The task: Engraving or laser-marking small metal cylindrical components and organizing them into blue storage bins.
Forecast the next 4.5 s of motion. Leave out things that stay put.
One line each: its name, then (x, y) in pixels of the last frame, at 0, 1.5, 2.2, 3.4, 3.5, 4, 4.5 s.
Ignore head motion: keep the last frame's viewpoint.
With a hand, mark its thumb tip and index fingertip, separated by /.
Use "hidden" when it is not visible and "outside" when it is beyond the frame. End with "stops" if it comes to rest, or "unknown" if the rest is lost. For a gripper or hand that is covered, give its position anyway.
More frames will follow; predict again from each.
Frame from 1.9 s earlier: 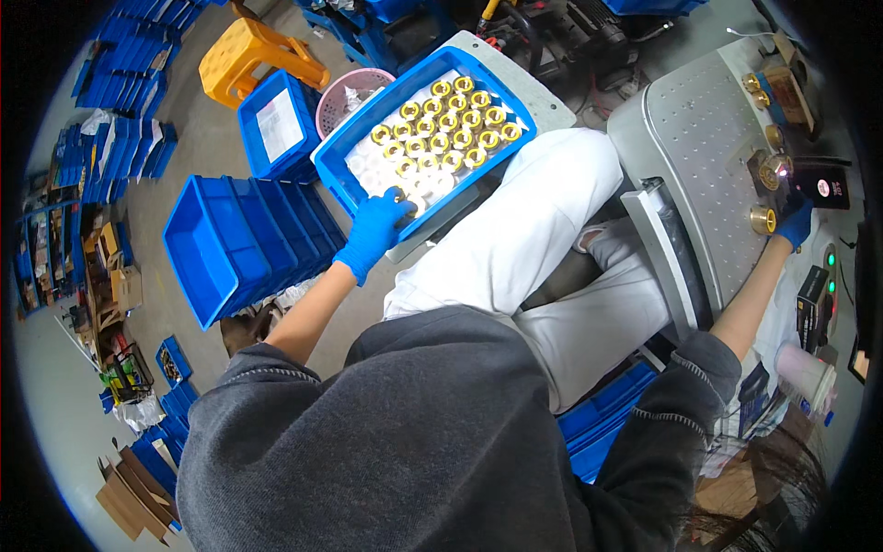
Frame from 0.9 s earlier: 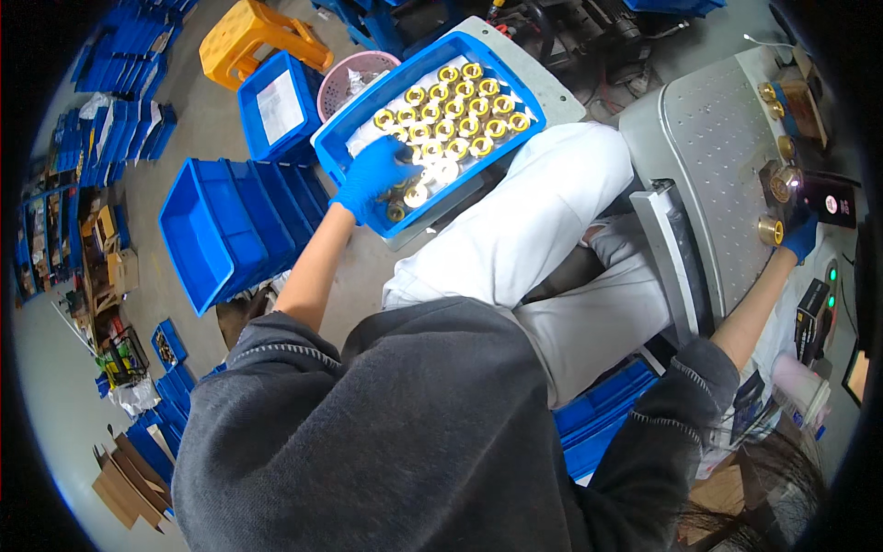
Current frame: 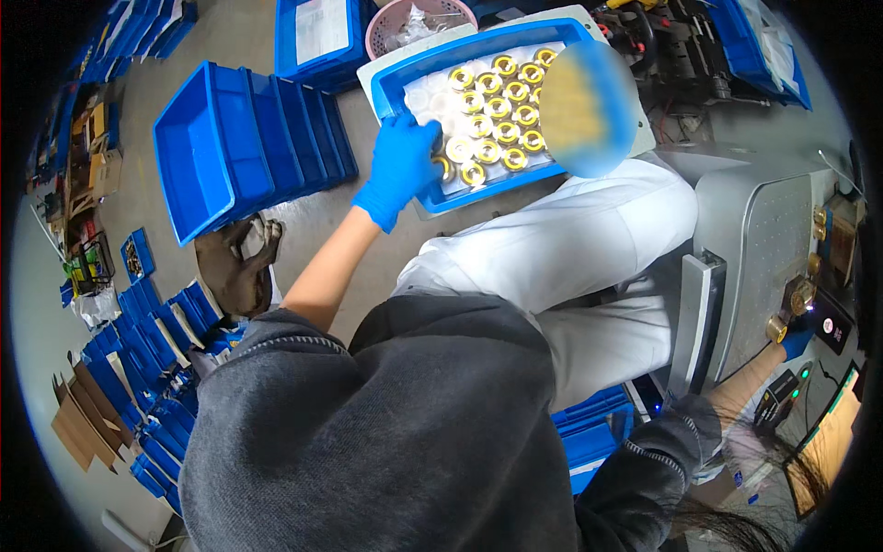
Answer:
handful of brass fittings: (440, 167) (461, 150) hidden hidden hidden hidden hidden
cylindrical brass fitting: (802, 295) (802, 295) (797, 276) (798, 209) (798, 208) (801, 206) (800, 198)
cylindrical brass fitting: (777, 327) (777, 327) (780, 320) (800, 288) stops
left hand: (436, 159)/(433, 143) (464, 154)/(465, 139) (800, 298)/(817, 283) (803, 239)/(807, 220) (803, 240)/(807, 221) (806, 236)/(808, 222) (806, 229)/(811, 213)
right hand: (811, 322)/(806, 314) (797, 291)/(797, 286) (773, 309)/(776, 314) (810, 276)/(805, 262) (809, 276)/(804, 263) (800, 275)/(795, 278) (798, 252)/(788, 249)

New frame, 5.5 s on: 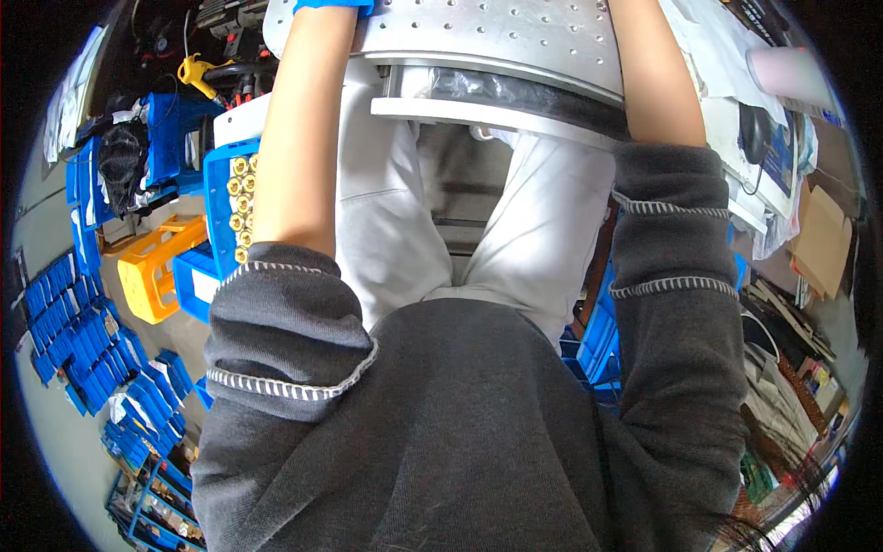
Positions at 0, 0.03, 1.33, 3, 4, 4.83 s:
right hand: outside outside outside outside (654, 346)/(661, 344) (697, 88)/(699, 47)

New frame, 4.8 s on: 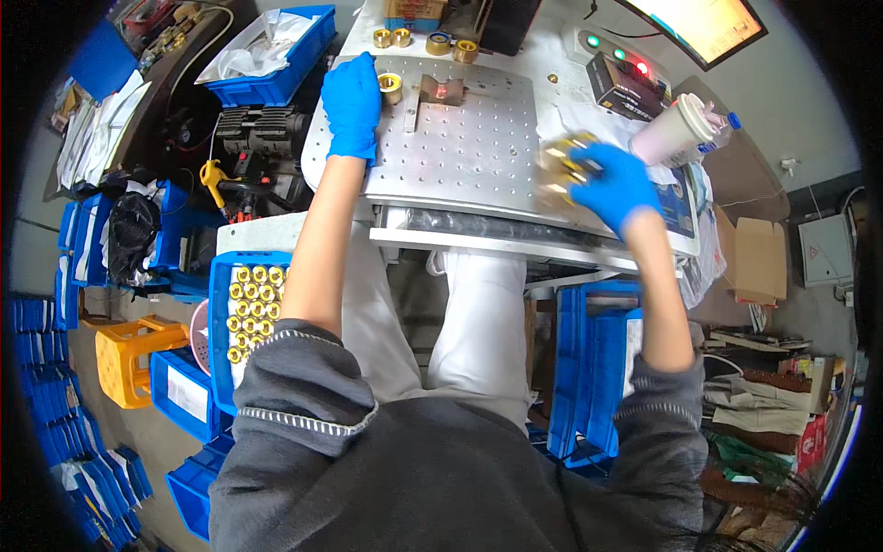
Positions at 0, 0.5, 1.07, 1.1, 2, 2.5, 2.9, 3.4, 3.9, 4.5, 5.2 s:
cylindrical brass fitting: (577, 148) (510, 102) (446, 68) (444, 67) (443, 82) stops
cylindrical brass fitting: (578, 170) (538, 142) (492, 115) (492, 115) (492, 115) (492, 115) (496, 116) (494, 112) (490, 110) (484, 100) (486, 46)
cylindrical brass fitting: (555, 157) (467, 120) (499, 139) stops
cylindrical brass fitting: (555, 189) (468, 148) stops
right hand: (576, 191)/(577, 160) (471, 140)/(477, 128) (460, 49)/(451, 62) (457, 50)/(449, 62) (438, 59)/(432, 67) (485, 79)/(490, 93) (488, 94)/(494, 109) (490, 93)/(494, 105) (485, 95)/(490, 103) (492, 80)/(489, 87) (504, 35)/(487, 41)

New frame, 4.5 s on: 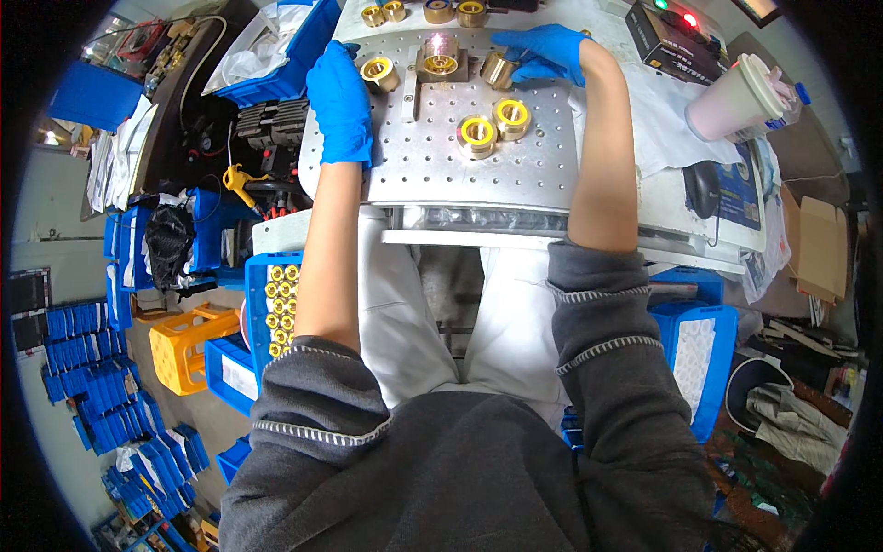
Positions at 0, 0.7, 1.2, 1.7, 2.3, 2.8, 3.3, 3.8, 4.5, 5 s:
cylindrical brass fitting: (440, 55) (440, 55) (444, 56) (367, 81) (397, 97) stops
cylindrical brass fitting: (498, 69) (487, 5) (475, 13) (445, 40) (443, 59) (459, 52) stops
left hand: (346, 55)/(353, 52) (336, 52)/(345, 47) (427, 58)/(411, 28) (389, 97)/(363, 72) (362, 96)/(349, 88) (373, 66)/(345, 68) (398, 43)/(380, 53) (406, 31)/(391, 40) (382, 103)/(354, 96) (382, 122)/(330, 111)
right hand: (504, 44)/(505, 52) outside outside (441, 16)/(437, 19) (430, 38)/(434, 47) outside/(499, 4) outside outside (582, 0)/outside outside/(539, 5)

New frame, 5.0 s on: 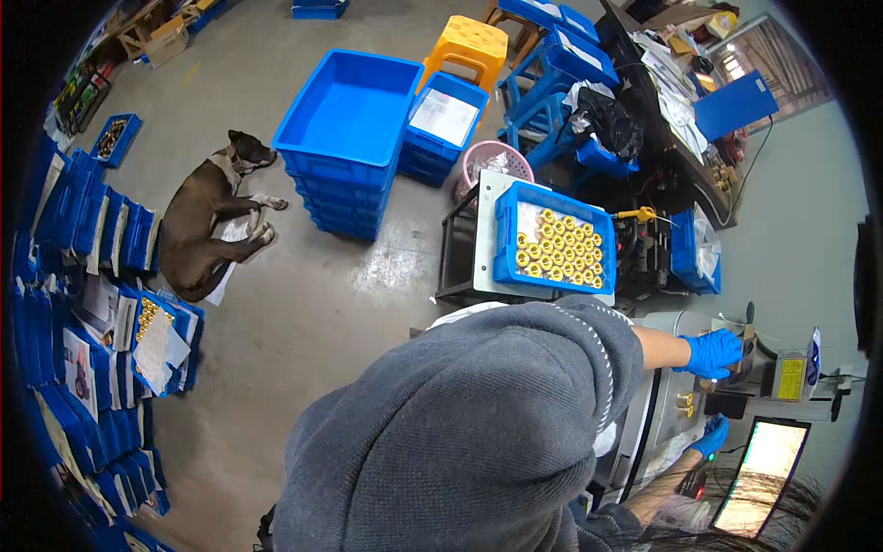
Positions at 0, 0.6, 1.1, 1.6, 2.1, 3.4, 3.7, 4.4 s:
cylindrical brass fitting: (701, 350) (701, 350) (701, 350) (701, 350) (701, 350) (698, 359) (672, 316) (602, 225)
cylindrical brass fitting: (711, 369) (711, 369) (711, 369) (711, 369) (711, 369) (699, 367) (702, 362) (607, 225)
cylindrical brass fitting: (705, 383) (705, 383) (705, 383) (704, 393) (718, 337) hidden hidden hidden
cylindrical brass fitting: (687, 411) (687, 411) (685, 421) (716, 404) (707, 391) stops
left hand: (724, 378)/(730, 361) (693, 377)/(701, 367) (705, 389)/(723, 378) (697, 395)/(711, 388) (708, 347)/(720, 336) (694, 350)/(700, 353) (699, 355)/(698, 354) (598, 218)/(603, 218)
right hand: (723, 421)/(719, 414) (679, 424)/(686, 423) (677, 420)/(681, 422) (716, 405)/(716, 397) (718, 389)/(712, 383) (716, 379)/(702, 385) (716, 413)/(705, 410) (711, 419)/(704, 411)

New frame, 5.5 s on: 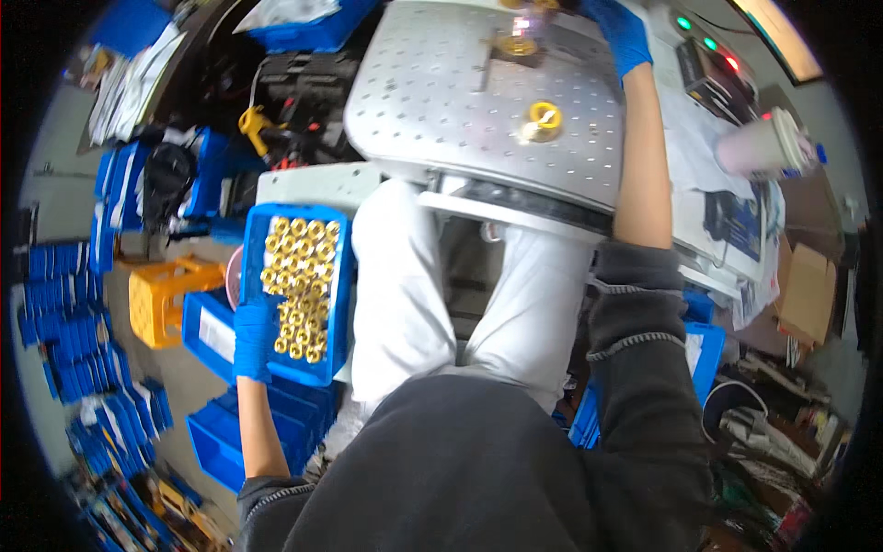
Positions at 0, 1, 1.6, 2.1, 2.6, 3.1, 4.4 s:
cylindrical brass fitting: (521, 37) (521, 37) (521, 37) (521, 37) (458, 8) (414, 13) (286, 215)
cylindrical brass fitting: (542, 121) (547, 93) (554, 22) (559, 21) (519, 25) (505, 37) (557, 47)
left hand: (281, 304)/(283, 287) (475, 16)/(473, 4) (481, 21)/(483, 11) (487, 25)/(489, 14) (480, 24)/outside (439, 25)/(411, 14) (297, 215)/(287, 214)
right hand: (591, 9)/(583, 10) (541, 68)/(545, 85) (571, 10)/(555, 4) (567, 7)/outside (528, 5)/(518, 6) (503, 14)/(499, 15) (600, 26)/(584, 28)

